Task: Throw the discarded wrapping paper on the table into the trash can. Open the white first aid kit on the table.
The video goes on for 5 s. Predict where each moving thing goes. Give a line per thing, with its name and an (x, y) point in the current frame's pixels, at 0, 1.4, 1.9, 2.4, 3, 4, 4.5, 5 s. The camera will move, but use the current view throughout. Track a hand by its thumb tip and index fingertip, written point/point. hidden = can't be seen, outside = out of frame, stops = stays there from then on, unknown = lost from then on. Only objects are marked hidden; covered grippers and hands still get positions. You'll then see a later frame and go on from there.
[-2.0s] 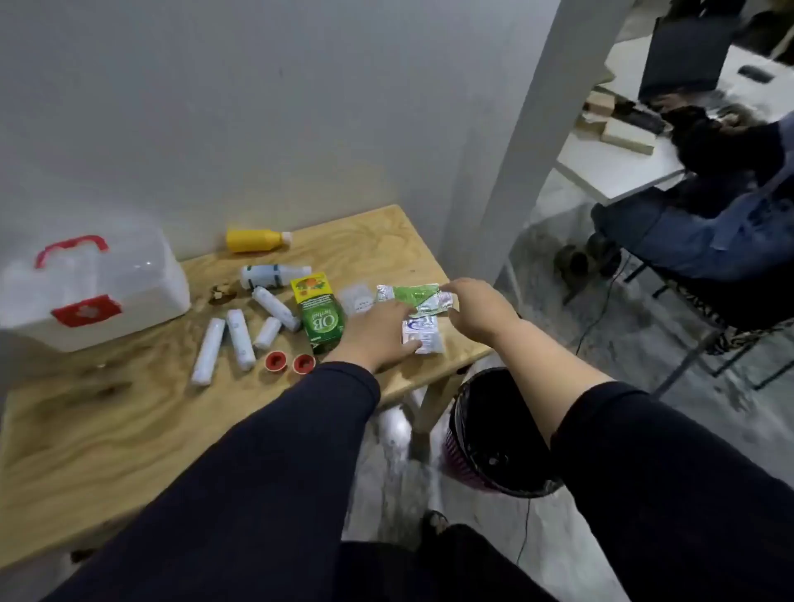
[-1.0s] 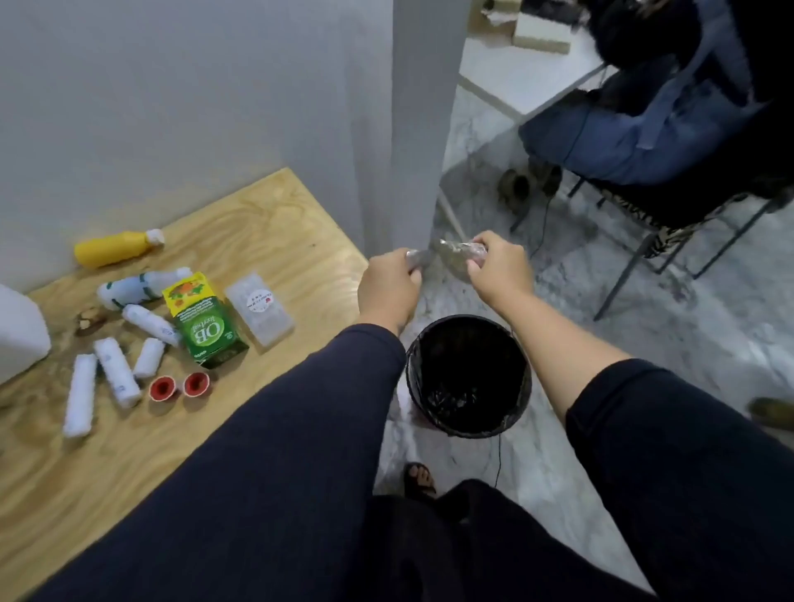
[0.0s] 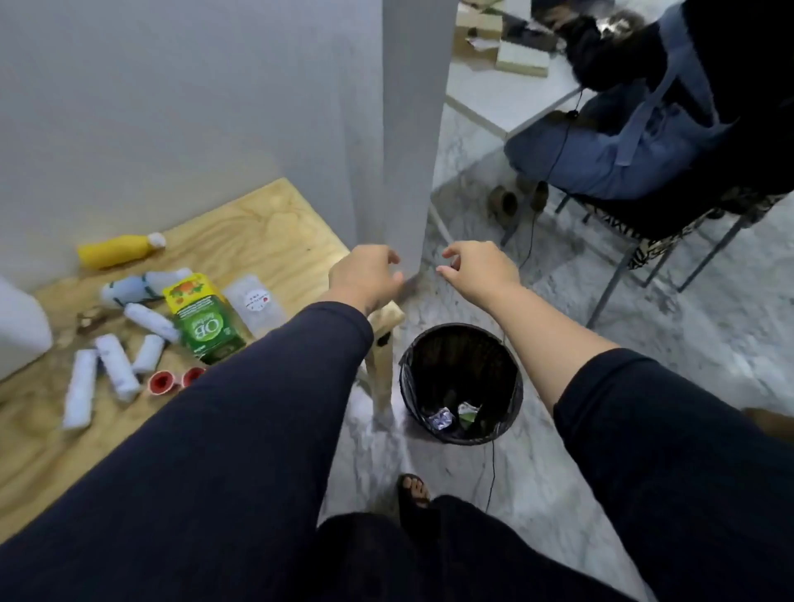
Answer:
white first aid kit with clear lid: (19, 325) (19, 325) (1, 332) outside outside outside outside outside
left hand: (399, 266)/(397, 254) outside outside outside outside outside outside outside
right hand: (438, 265)/(443, 253) outside outside outside outside outside outside outside

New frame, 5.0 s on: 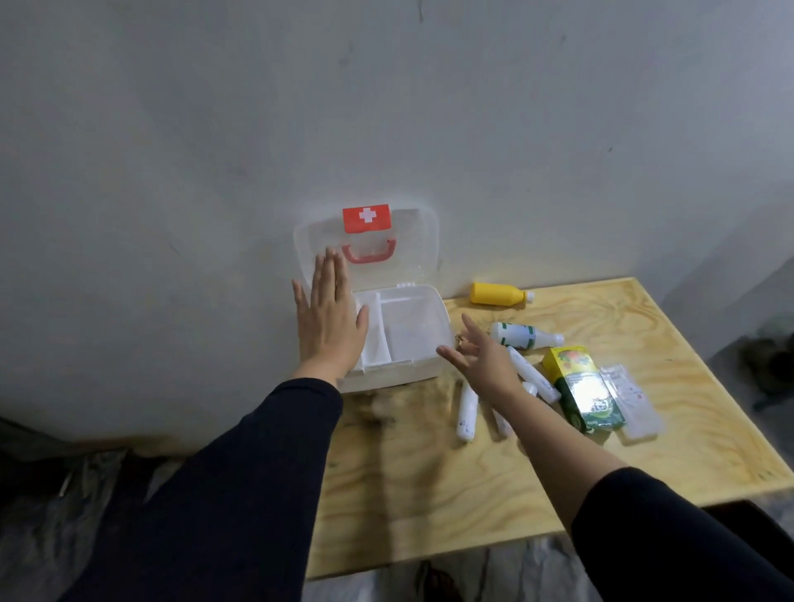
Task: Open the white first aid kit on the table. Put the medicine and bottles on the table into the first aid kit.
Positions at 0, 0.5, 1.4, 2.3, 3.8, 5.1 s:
green and yellow medicine box: (583, 389) (579, 379) (433, 306) (387, 323) (397, 340) (397, 340)
clear plastic medicine packet: (631, 401) (631, 401) (631, 401) (631, 401) (604, 376) (394, 325)
left hand: (363, 300)/(332, 252) (372, 345)/(352, 319) (379, 349)/(335, 318) (376, 349)/(333, 317) (374, 360)/(334, 328) (382, 358)/(319, 315)
right hand: (436, 347)/(465, 312) (565, 411)/(602, 391) (446, 312)/(446, 286) (394, 339)/(401, 306) (604, 399)/(636, 378) (413, 337)/(418, 308)

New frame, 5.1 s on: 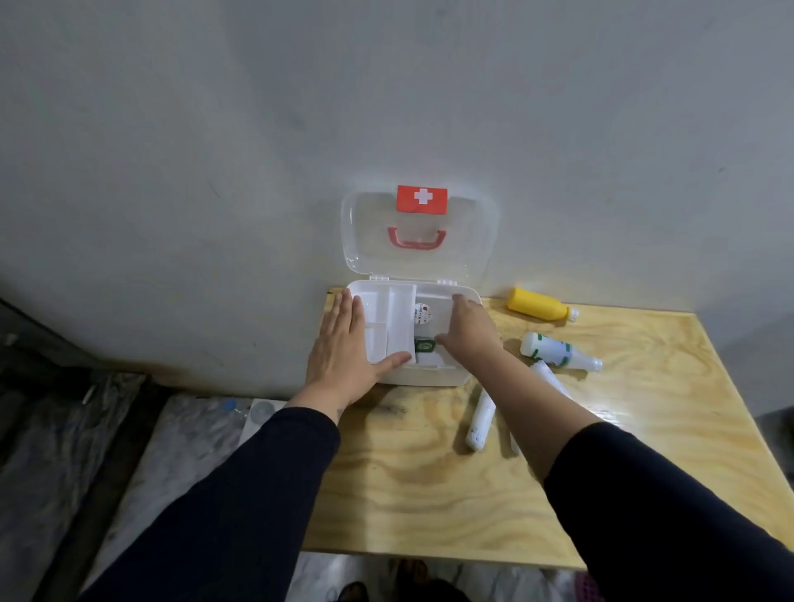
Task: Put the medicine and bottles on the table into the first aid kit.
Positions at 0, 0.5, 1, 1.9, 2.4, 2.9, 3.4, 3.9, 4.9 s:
white bottle with green label: (557, 353) (557, 353) (557, 353) (558, 343) (544, 303) (464, 298) (451, 316) (461, 307) (461, 307)
yellow bottle with white cap: (540, 305) (540, 305) (540, 305) (540, 305) (540, 305) (540, 305) (540, 305) (540, 305) (558, 303)
right hand: (442, 333)/(454, 304) (420, 329)/(426, 315) (454, 306)/(457, 291) (586, 365)/(586, 346) (556, 283)/(565, 265) (470, 275)/(477, 257) (451, 284)/(462, 272) (570, 304)/(573, 292) (568, 288)/(575, 270)

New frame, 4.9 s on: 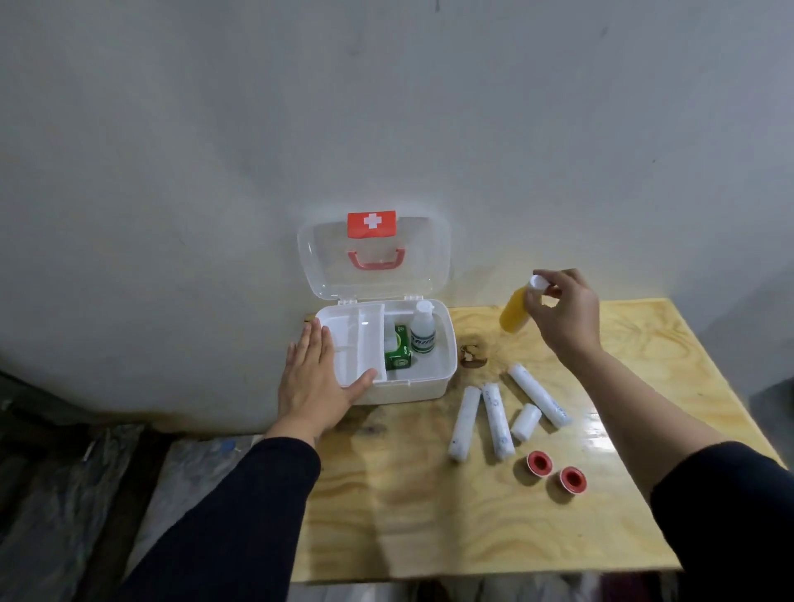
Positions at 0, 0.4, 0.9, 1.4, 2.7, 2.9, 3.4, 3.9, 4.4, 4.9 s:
yellow bottle with white cap: (520, 307) (451, 314) (420, 356) stops
pair of long white gauze rolls: (519, 407) (519, 407) (519, 407) (519, 407) (456, 298) (402, 313) (392, 347) (396, 355) stops
short white gauze roll: (526, 422) (526, 422) (526, 422) (526, 422) (526, 422) (526, 422) (526, 422) (526, 422) (496, 412) (476, 404)
left hand: (372, 367)/(320, 322) (375, 367)/(320, 321) (373, 368)/(321, 321) (373, 369)/(321, 324) (379, 373)/(319, 320) stops
right hand: (529, 291)/(534, 273) (463, 278)/(469, 263) (423, 338)/(429, 323) (486, 327)/(481, 323) (460, 263)/(469, 257) (404, 284)/(413, 273) (387, 350)/(396, 331) (395, 346)/(399, 325) (479, 376)/(496, 365) (453, 409)/(472, 381)

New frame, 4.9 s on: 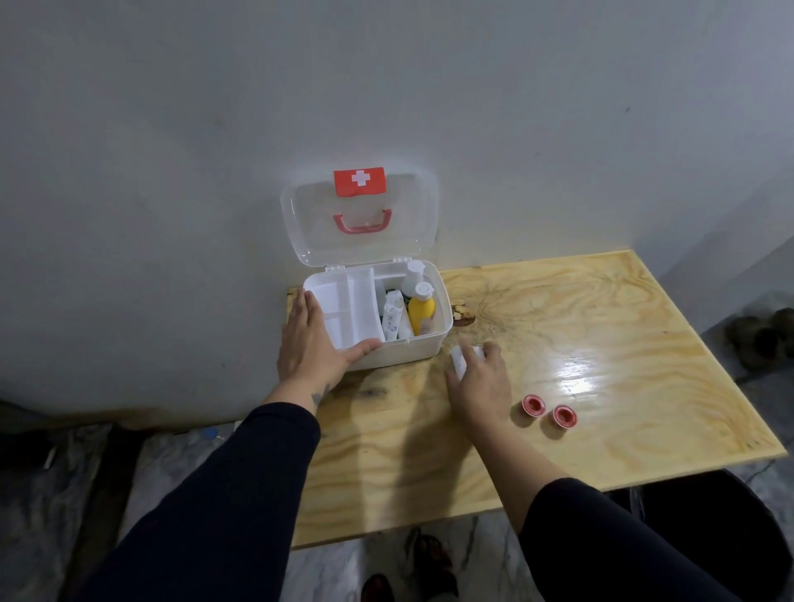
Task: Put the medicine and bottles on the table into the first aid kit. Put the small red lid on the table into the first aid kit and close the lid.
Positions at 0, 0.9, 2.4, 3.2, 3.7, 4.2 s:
long white gauze roll: (458, 364) (343, 317) (360, 307) stops
short white gauze roll: (474, 355) (357, 322) (340, 338) stops
pair of small red caps: (548, 411) (548, 411) hidden (528, 409) (408, 285) (315, 292)
left hand: (380, 338)/(302, 287) (372, 343)/(307, 291) (371, 343)/(300, 296) (370, 344)/(300, 293) (374, 346)/(304, 296) (370, 347)/(323, 295)
right hand: (449, 364)/(465, 337) (353, 320)/(349, 290) (501, 353)/(502, 339) (528, 405)/(520, 381) (397, 285)/(392, 262) (338, 284)/(304, 282)

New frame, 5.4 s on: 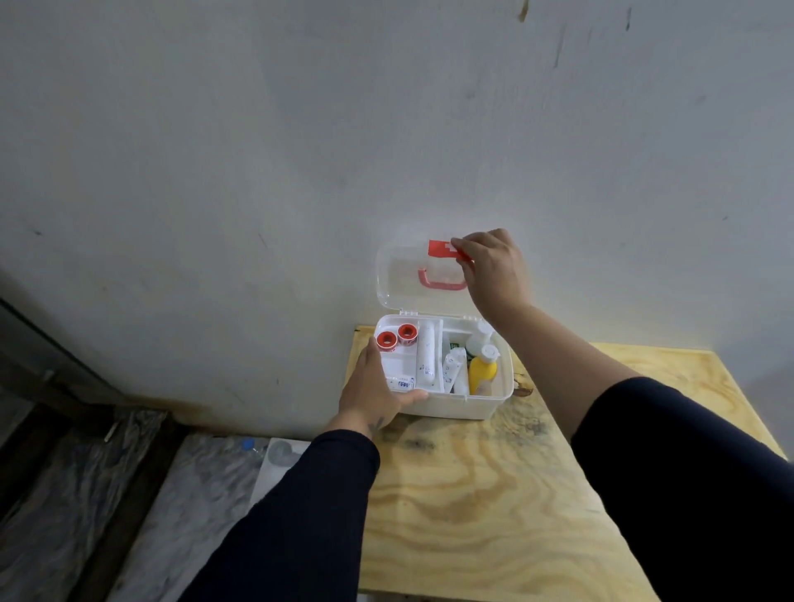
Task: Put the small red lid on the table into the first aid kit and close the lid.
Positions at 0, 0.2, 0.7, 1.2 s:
white first aid kit with clear lid: (443, 338) (438, 341) (444, 359) (442, 363)
left hand: (431, 395)/(390, 338) (439, 388)/(389, 331) (415, 346)/(379, 311) (436, 398)/(384, 324)
right hand: (462, 254)/(459, 240) (464, 288)/(461, 273) (458, 392)/(454, 373) (459, 400)/(513, 344)

